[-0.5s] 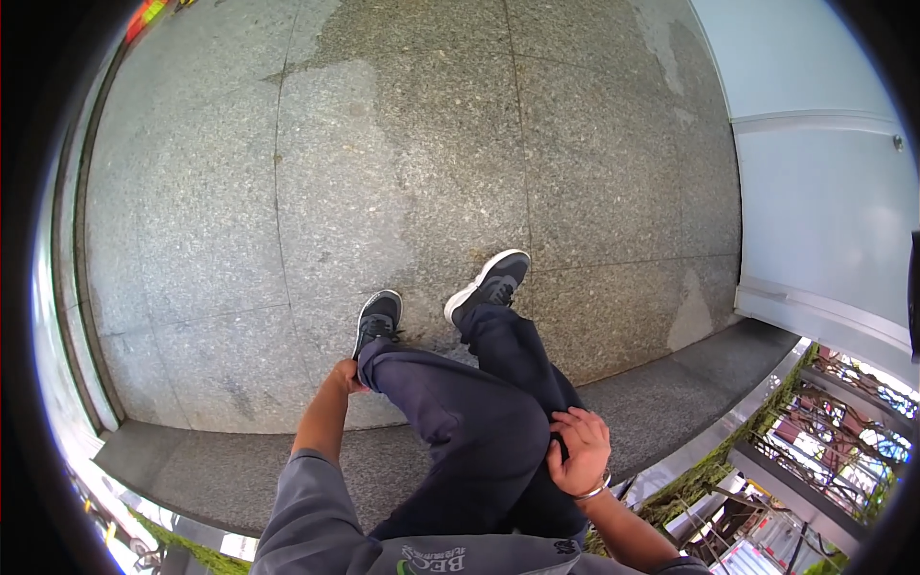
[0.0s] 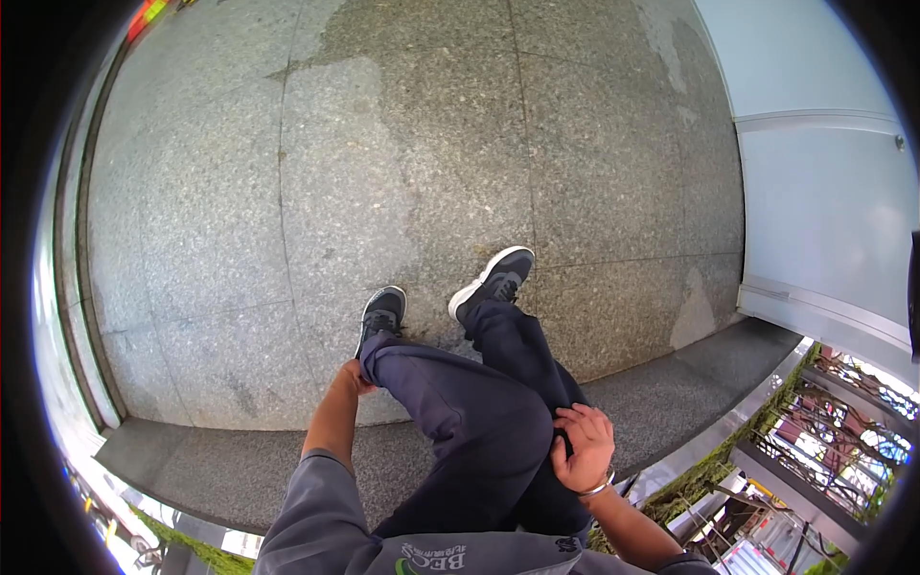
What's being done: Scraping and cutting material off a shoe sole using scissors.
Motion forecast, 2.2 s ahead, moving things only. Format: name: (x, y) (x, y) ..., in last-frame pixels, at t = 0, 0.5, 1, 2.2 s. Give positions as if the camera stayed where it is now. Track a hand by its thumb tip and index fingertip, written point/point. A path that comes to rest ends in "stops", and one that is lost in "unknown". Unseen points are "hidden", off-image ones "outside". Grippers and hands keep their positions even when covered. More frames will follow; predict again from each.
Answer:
left hand: (373, 360)/(381, 365) (367, 371)/(371, 366) (375, 376)/(363, 357) (341, 364)/(347, 344)
right hand: (564, 438)/(562, 425) (561, 437)/(561, 424) (561, 435)/(561, 421) (600, 500)/(626, 490)

